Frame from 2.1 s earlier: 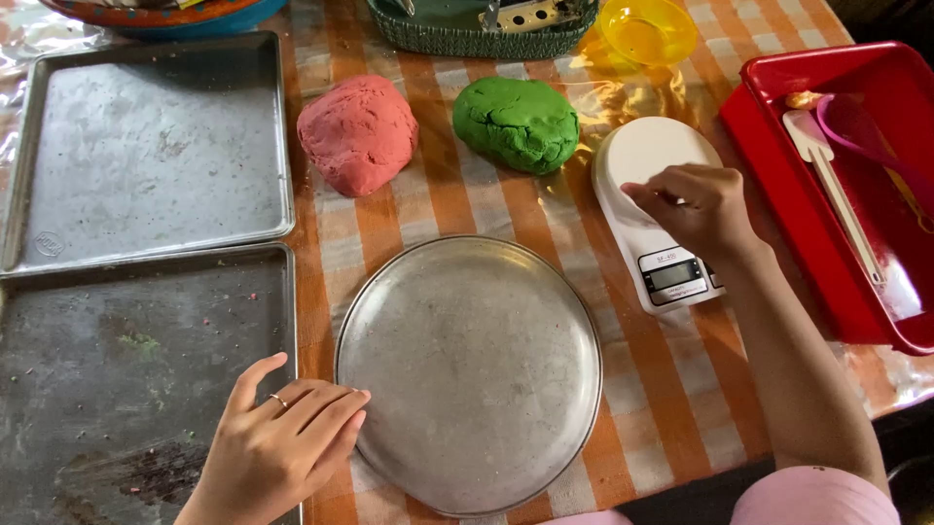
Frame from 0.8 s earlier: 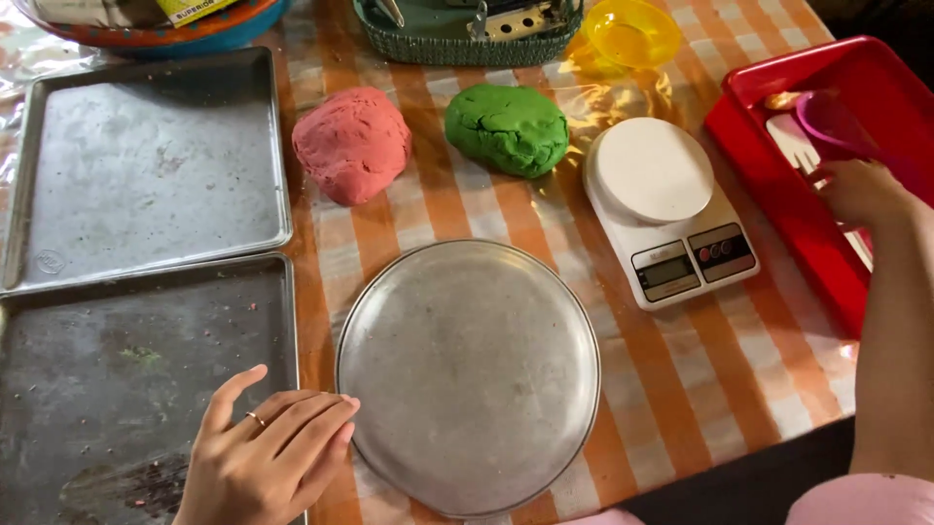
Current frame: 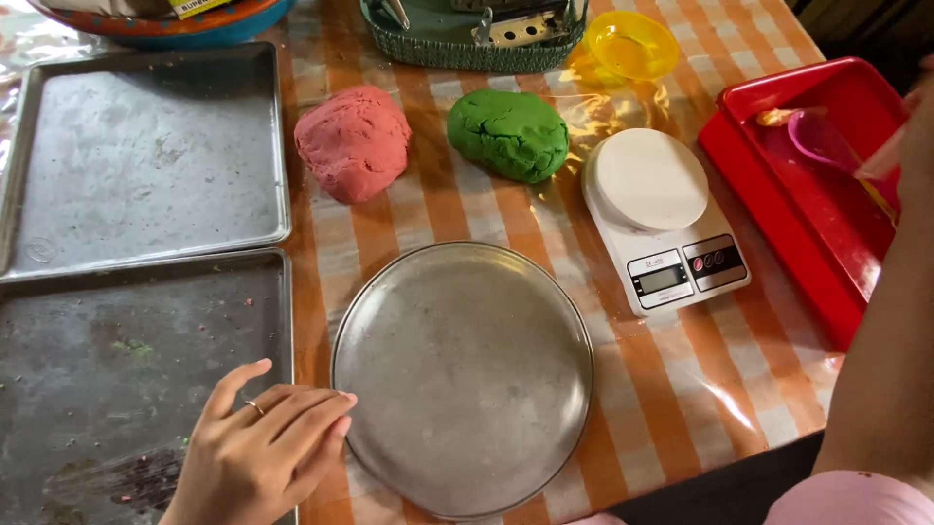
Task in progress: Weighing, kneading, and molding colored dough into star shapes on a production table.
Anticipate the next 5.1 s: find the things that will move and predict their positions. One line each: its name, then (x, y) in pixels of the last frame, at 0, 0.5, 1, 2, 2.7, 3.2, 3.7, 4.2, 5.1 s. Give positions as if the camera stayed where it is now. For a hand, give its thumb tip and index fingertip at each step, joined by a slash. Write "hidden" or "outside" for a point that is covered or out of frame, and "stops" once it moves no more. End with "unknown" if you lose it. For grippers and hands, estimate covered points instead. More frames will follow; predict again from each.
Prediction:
white plastic spatula: (897, 146) (721, 81) (689, 46) (660, 130) (713, 142) (697, 130) (700, 118) (658, 123) (634, 134)
left hand: (339, 414)/(344, 407) (409, 368)/(389, 356) (512, 155)/(512, 97) (510, 178)/(503, 112) (533, 173)/(530, 178) (529, 173)/(528, 187) (511, 191)/(502, 197) (500, 184)/(497, 199) (497, 186)/(515, 191)
right hand: outside/(914, 66) (582, 90)/(645, 100) (533, 107)/(587, 97) (527, 159)/(580, 178) (597, 172)/(613, 169) (568, 137)/(597, 148) (547, 142)/(597, 151) (512, 135)/(553, 145) (540, 164)/(545, 181)

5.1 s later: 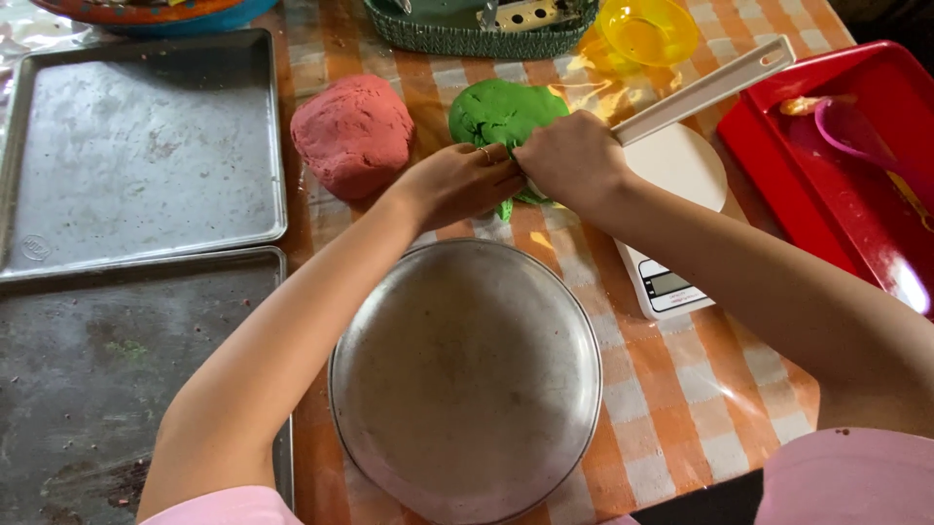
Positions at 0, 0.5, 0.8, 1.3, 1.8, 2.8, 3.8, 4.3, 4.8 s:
white plastic spatula: (649, 121) (648, 109) (641, 111) (692, 73) outside (605, 68) (639, 99) (652, 124) (662, 39)
left hand: (502, 176)/(520, 182) (489, 193)/(525, 172) (476, 204)/(522, 184) (473, 155)/(444, 148) (504, 174)/(462, 194) (491, 189)/(453, 193) (512, 188)/(445, 198) (454, 192)/(455, 174) (501, 169)/(452, 174)
right hand: (547, 153)/(553, 171) (559, 153)/(567, 172) (553, 152)/(559, 172) (546, 137)/(585, 132) (517, 56)/(532, 86) (504, 121)/(515, 142) (535, 156)/(561, 171) (538, 164)/(575, 166) (529, 99)/(570, 104)

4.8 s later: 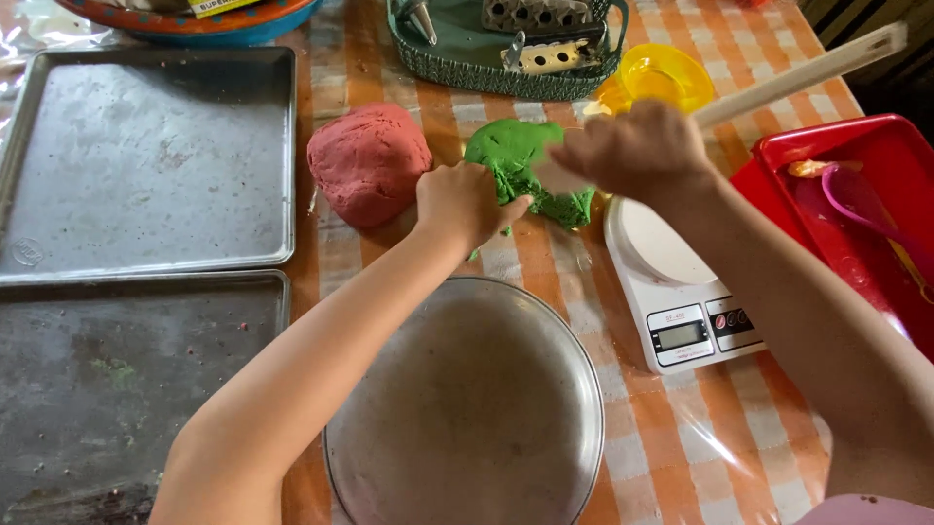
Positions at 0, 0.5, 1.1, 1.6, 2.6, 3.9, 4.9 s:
white plastic spatula: (715, 112) (571, 95) (596, 108) (687, 170) (466, 261) stops
green dough chunk: hidden hidden hidden (470, 227) (318, 284) (270, 256) (437, 278)
left hand: (525, 208)/(474, 208) (510, 206)/(470, 224) (500, 219)/(470, 224) (477, 240)/(447, 233) (315, 275)/(325, 305) (249, 249)/(288, 219) (449, 276)/(452, 254)
right hand: (560, 144)/(601, 152) (486, 146)/(528, 160) (486, 167)/(526, 176) (563, 215)/(586, 224) (404, 297)/(380, 274) (343, 297)/(327, 280) (745, 325)/(740, 308)

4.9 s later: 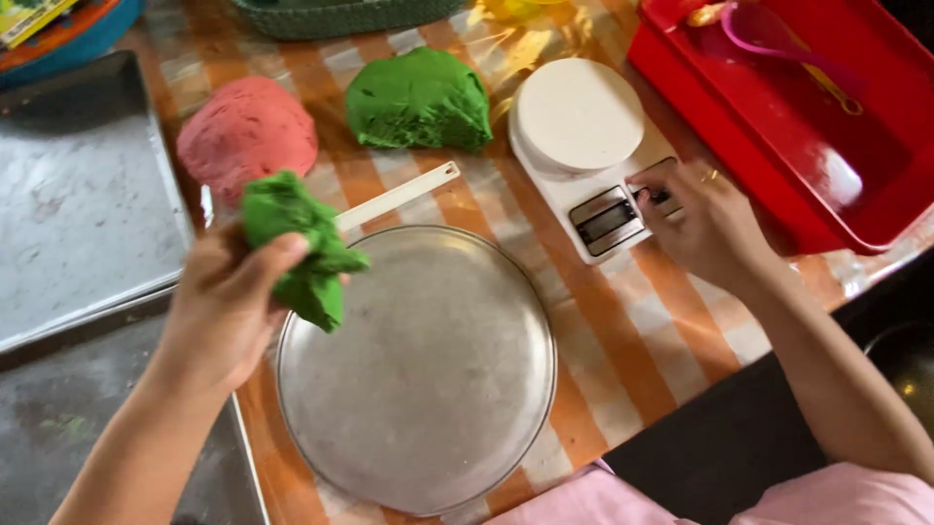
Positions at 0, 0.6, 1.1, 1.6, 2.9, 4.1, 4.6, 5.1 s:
green dough chunk: (299, 248) (302, 267) (476, 297) (578, 109) (636, 63) (587, 90) (567, 98) (579, 85)
left hand: (303, 241)/(313, 220) (325, 298)/(320, 253) (324, 436)/(308, 359) (76, 475)/(86, 471) unknown
right hand: (643, 200)/(635, 185) (593, 256)/(586, 182) (494, 315)/(472, 305) (630, 82)/(593, 85) (635, 37)/(605, 53) (740, 33)/(709, 54) (530, 127)/(574, 44) (563, 70)/(576, 68)

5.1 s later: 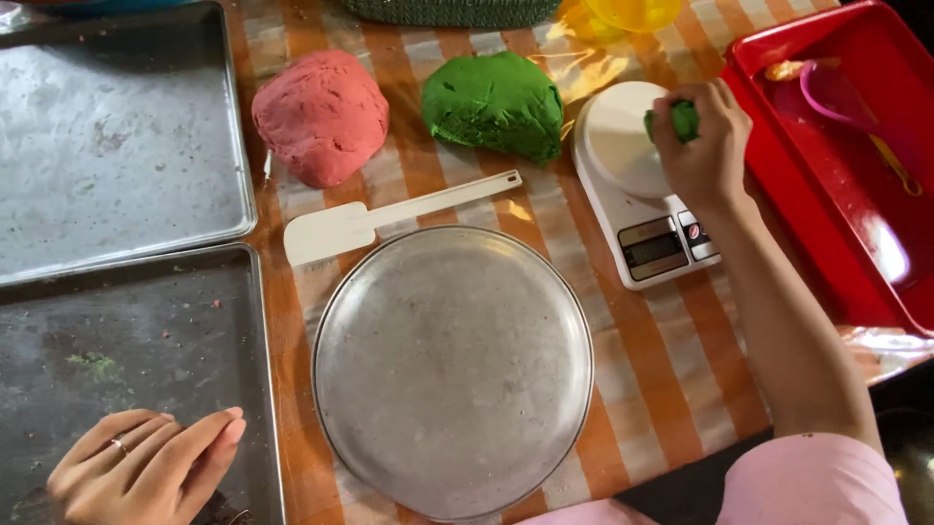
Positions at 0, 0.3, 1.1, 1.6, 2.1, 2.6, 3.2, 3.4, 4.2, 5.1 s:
white plastic spatula: (401, 211) (401, 211) (389, 81) outside (507, 24) (555, 57) (578, 90) (585, 84) (602, 41) (629, 97)
large green dough lump: (492, 104) (492, 104) (492, 104) (492, 104) (491, 108) (479, 107) (481, 98) (480, 100) (495, 122) (489, 106)
green dough chunk: (674, 121) (653, 128) stops
left hand: (238, 414)/(221, 427) (240, 416)/(222, 428) (274, 280)/(250, 293) (440, 150)/(410, 82) (447, 146)/(427, 91) (442, 145)/(431, 122) (441, 160)/(427, 135) (442, 160)/(423, 134) (423, 143)/(422, 119) (340, 212)/(367, 183)
right hand: (657, 103)/(670, 103) (621, 125)/(636, 67) (398, 92)/(398, 84) (465, 43)/(474, 80) (446, 74)/(460, 97) (459, 81)/(467, 96) (467, 108)/(477, 125) (457, 115)/(481, 123) (432, 68)/(487, 76) (483, 158)/(544, 165)

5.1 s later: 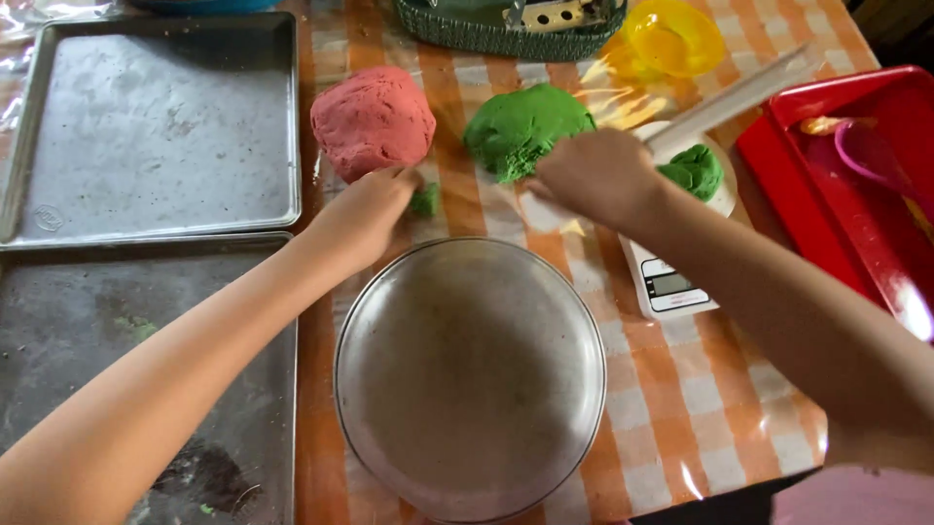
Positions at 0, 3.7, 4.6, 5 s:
white plastic spatula: (671, 137) (440, 229) (440, 229) (429, 237)
small green dough bit: (423, 200) (700, 151) stops
right hand: (527, 180)/(584, 193) outside/(928, 140) (495, 252)/(489, 200) (371, 264)/(379, 223)

